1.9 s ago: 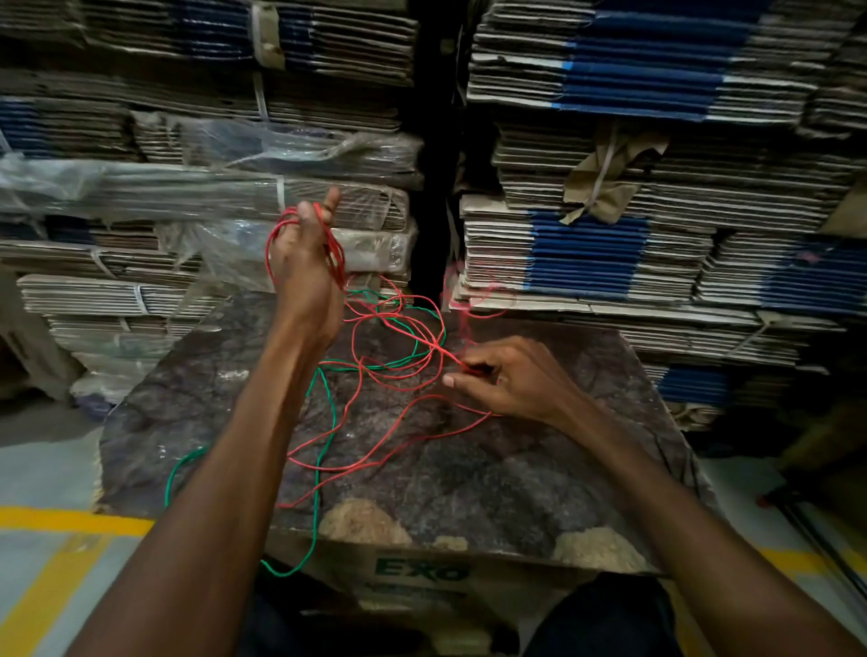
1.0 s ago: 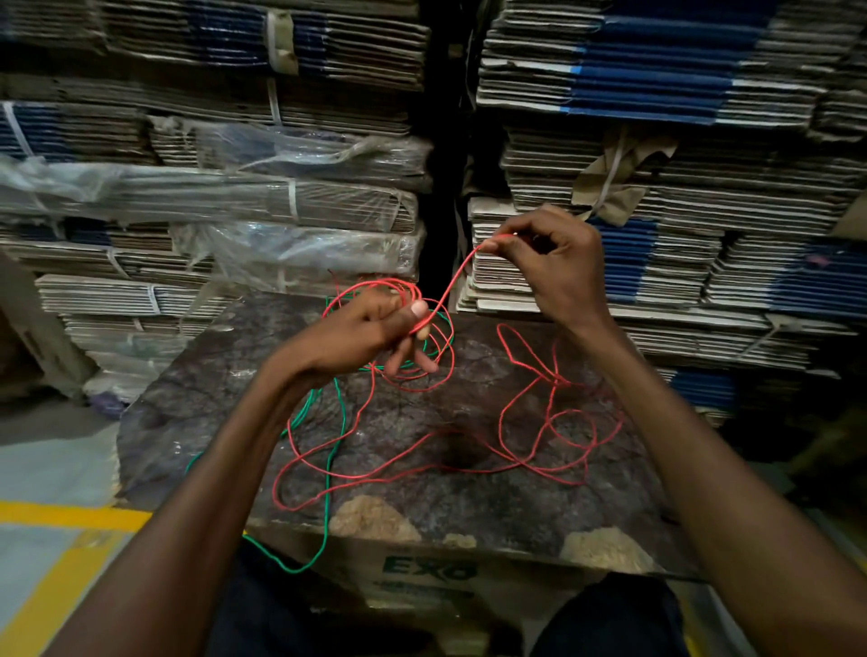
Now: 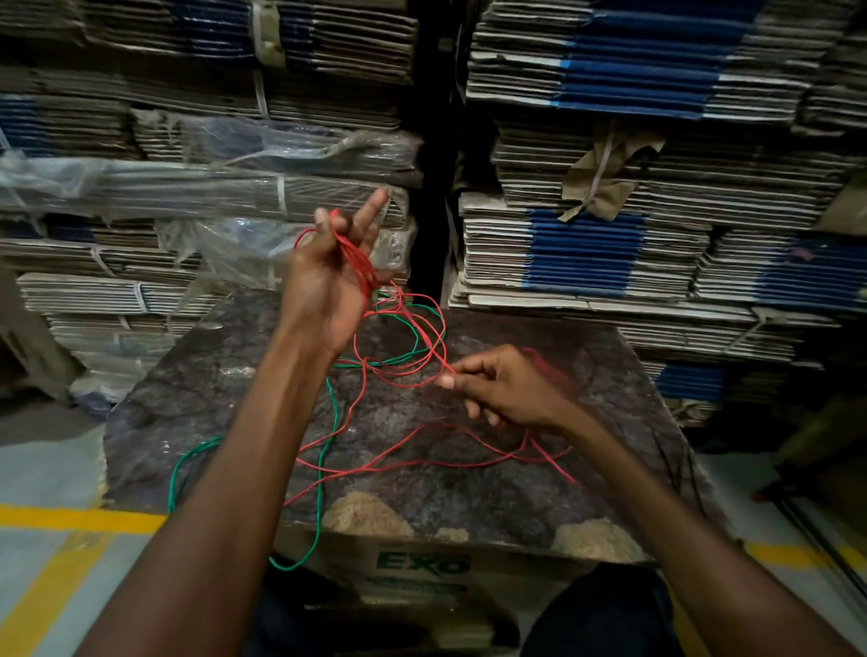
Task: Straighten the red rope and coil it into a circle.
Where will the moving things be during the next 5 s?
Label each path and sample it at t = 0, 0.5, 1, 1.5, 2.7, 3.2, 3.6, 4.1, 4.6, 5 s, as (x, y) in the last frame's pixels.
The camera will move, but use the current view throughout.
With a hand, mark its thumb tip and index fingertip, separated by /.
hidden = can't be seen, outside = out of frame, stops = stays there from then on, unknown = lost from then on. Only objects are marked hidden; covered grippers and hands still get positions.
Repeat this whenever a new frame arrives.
red rope: (355, 260) (390, 276) (409, 293) (387, 320) (400, 273) (421, 326) (366, 308) (368, 298) (366, 287) (359, 280)
left hand: (339, 211)/(351, 223) (430, 288)/(423, 314) (430, 295)/(421, 337) (391, 284)/(404, 303) (442, 292)/(427, 320) (432, 321)/(434, 355) (359, 292)/(368, 316) (367, 281)/(377, 308) (368, 266)/(376, 297) (361, 260)/(369, 285)
right hand: (444, 380)/(438, 387) (483, 338)/(480, 346) (485, 259)/(504, 264) (487, 268)/(495, 278) (493, 308)/(482, 295) (513, 306)/(484, 288) (559, 291)/(540, 278) (418, 342)/(420, 317) (444, 290)/(444, 289) (477, 280)/(481, 273)

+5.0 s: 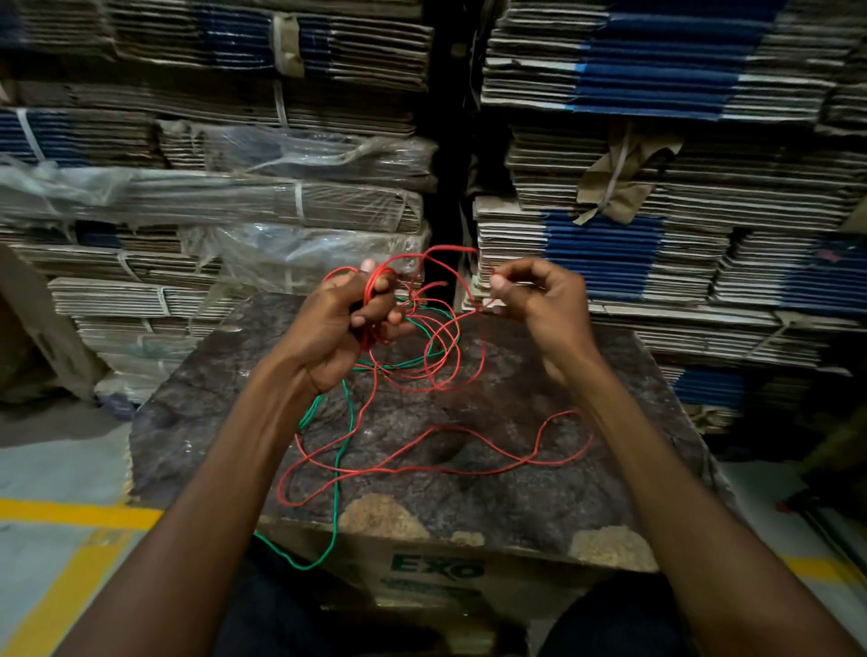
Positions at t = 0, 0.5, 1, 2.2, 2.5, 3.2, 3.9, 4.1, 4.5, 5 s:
red rope: (375, 284) (355, 289) (392, 297) (367, 251) (354, 251) (350, 236) (348, 260) (343, 267) (386, 306) (379, 312)
left hand: (378, 265)/(386, 289) (362, 274)/(366, 291) (401, 280)/(405, 306) (413, 266)/(406, 283) (402, 258)/(401, 282) (390, 242)/(408, 255) (398, 272)/(381, 291) (389, 283)/(377, 299) (419, 321)/(414, 355) (364, 293)/(366, 319)
right hand: (492, 284)/(496, 277) (530, 310)/(528, 310) (438, 324)/(437, 295) (481, 358)/(466, 355) (474, 362)/(496, 341) (397, 390)/(388, 369) (490, 302)/(485, 301) (504, 293)/(505, 292) (503, 250)/(518, 249) (504, 295)/(513, 296)

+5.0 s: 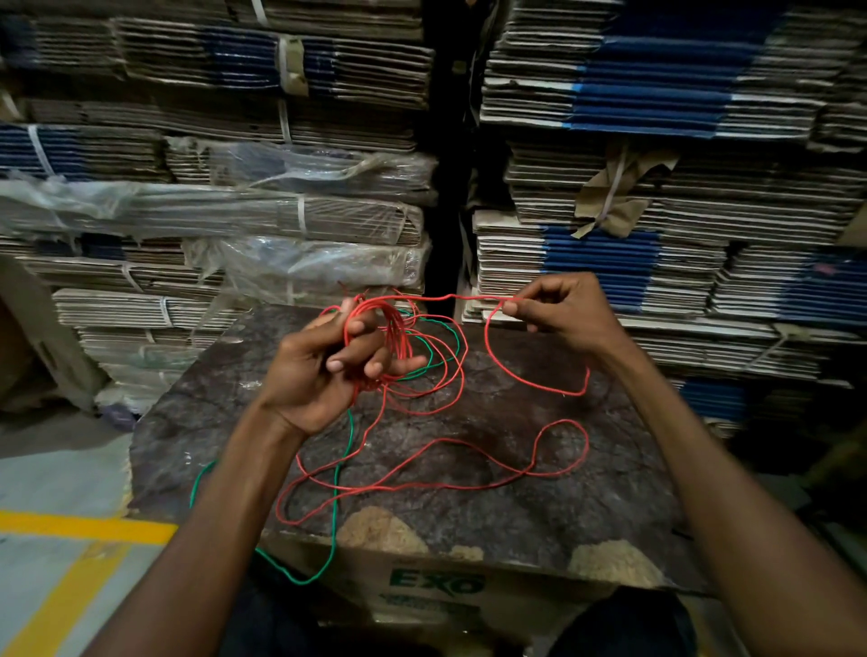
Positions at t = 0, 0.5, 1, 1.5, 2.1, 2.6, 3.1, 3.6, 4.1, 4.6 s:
red rope: (379, 325) (342, 319) (348, 254) (369, 299) (332, 282) (380, 312) (414, 345) (410, 339) (400, 320) (400, 327)
left hand: (365, 307)/(367, 333) (339, 284)/(354, 286) (352, 233)/(373, 254) (410, 314)/(389, 339) (377, 307)/(359, 325) (423, 336)/(404, 364) (423, 330)/(426, 359) (409, 300)/(408, 313) (422, 312)/(434, 342) (433, 315)/(444, 355)
right hand: (503, 308)/(512, 309) (501, 346)/(497, 343) (466, 413)/(477, 400) (501, 342)/(504, 341) (518, 365)/(536, 355) (548, 313)/(559, 301) (526, 304)/(529, 304) (465, 402)/(473, 397) (469, 445)/(461, 427) (471, 373)/(467, 378)

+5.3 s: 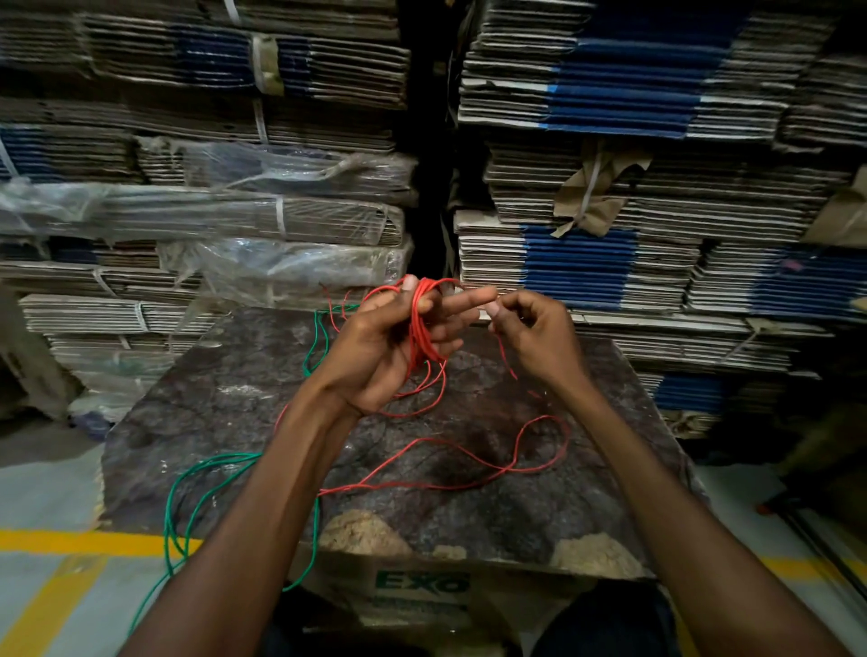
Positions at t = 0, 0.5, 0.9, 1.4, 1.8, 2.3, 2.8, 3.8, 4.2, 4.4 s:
red rope: (421, 322) (405, 328) (393, 326) (423, 351) (452, 382) (463, 389) (462, 393) (470, 402) (460, 390) (450, 387)
left hand: (434, 279)/(431, 310) (393, 279)/(407, 294) (426, 311)/(443, 347) (442, 332)/(445, 371) (425, 315)/(431, 366) (451, 321)/(435, 376) (440, 309)/(432, 376) (451, 320)/(452, 379) (433, 309)/(444, 371) (419, 312)/(449, 359)
right hand: (487, 304)/(486, 316) (443, 407)/(456, 420) (452, 420)/(441, 409) (463, 332)/(458, 326) (471, 356)/(455, 334) (476, 363)/(453, 361) (473, 390)/(458, 351) (482, 399)/(472, 362) (474, 356)/(451, 352) (469, 365)/(451, 346)

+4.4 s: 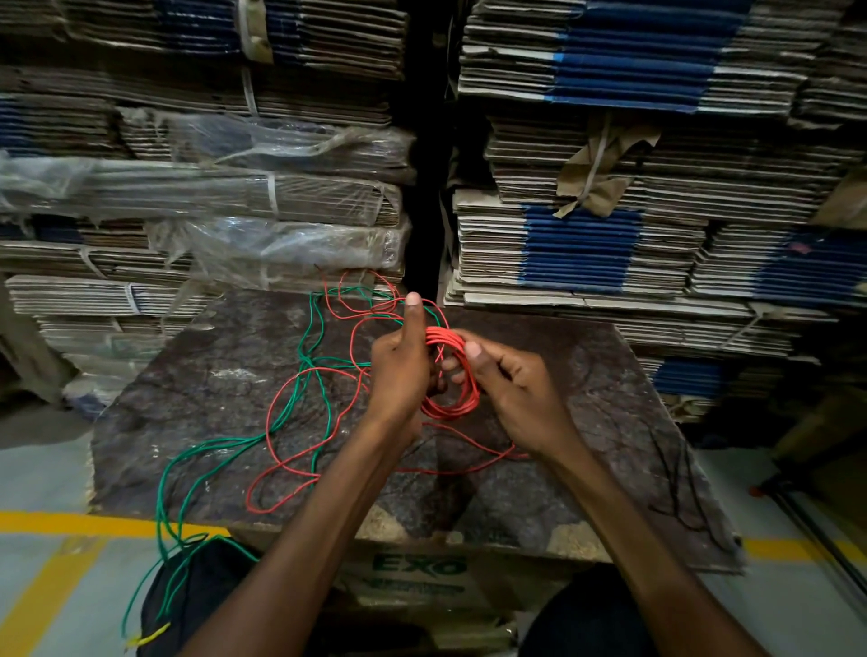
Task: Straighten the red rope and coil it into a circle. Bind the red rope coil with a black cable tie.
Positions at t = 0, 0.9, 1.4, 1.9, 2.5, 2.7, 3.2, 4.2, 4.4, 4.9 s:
red rope: (448, 371) (479, 380) (493, 386) (584, 438) (587, 452) (592, 457) (579, 448) (581, 452) (576, 449) (559, 440)
black cable tie: hidden hidden hidden hidden (686, 484) (686, 484) (656, 444) (684, 480) (679, 465) (661, 420)
left hand: (416, 294)/(448, 343) (475, 352)/(478, 370) (482, 347)/(486, 375) (568, 394)/(554, 429) (576, 409)/(560, 436) (581, 413)/(561, 441) (567, 407)/(554, 437) (570, 409)/(561, 434) (563, 406)/(554, 440) (546, 398)/(534, 430)
right hand: (468, 349)/(450, 329) (497, 343)/(474, 336) (507, 357)/(493, 334) (626, 400)/(605, 407) (696, 488)/(708, 505) (697, 501)/(715, 512) (663, 463)/(677, 482) (692, 485)/(683, 486) (689, 476)/(693, 480) (674, 434)/(674, 438)

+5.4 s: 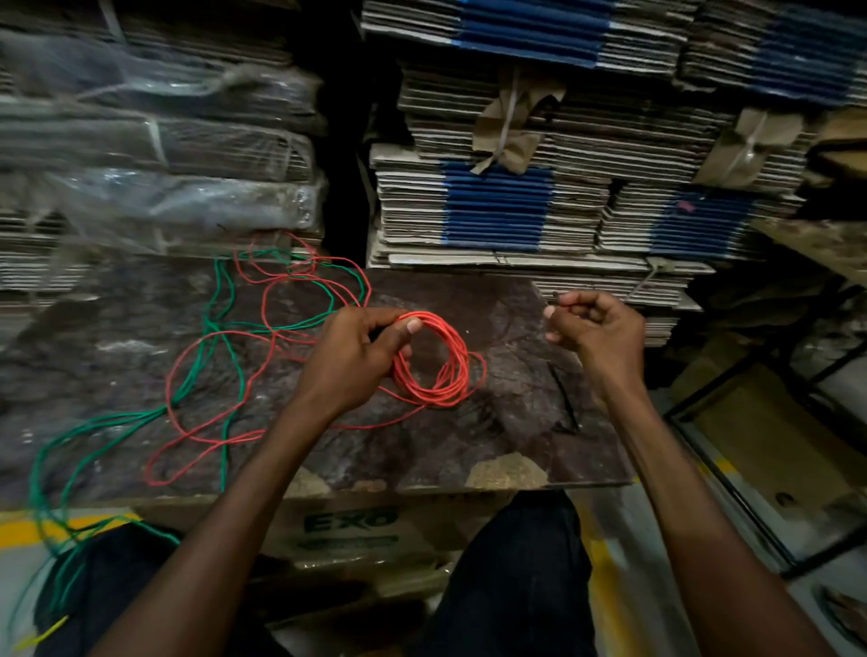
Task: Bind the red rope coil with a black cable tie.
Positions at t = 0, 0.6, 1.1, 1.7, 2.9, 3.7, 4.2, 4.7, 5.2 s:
black cable tie: (522, 320) (470, 304) (415, 373) (412, 369) (438, 356) (427, 336) (423, 330) stops
left hand: (417, 317)/(410, 343) (404, 318)/(405, 340) (423, 332)/(415, 361) (420, 323)/(413, 353) (408, 333)/(419, 326) (403, 334)/(406, 307) (402, 332)/(406, 310) (407, 337)/(412, 314) (402, 325)/(412, 318)
right hand: (551, 311)/(563, 305) (509, 269)/(518, 261) (447, 297)/(455, 285) (442, 321)/(443, 305) (455, 344)/(453, 334) (440, 338)/(436, 318) (444, 334)/(438, 315) (444, 332)/(437, 314) (446, 327)/(439, 302)

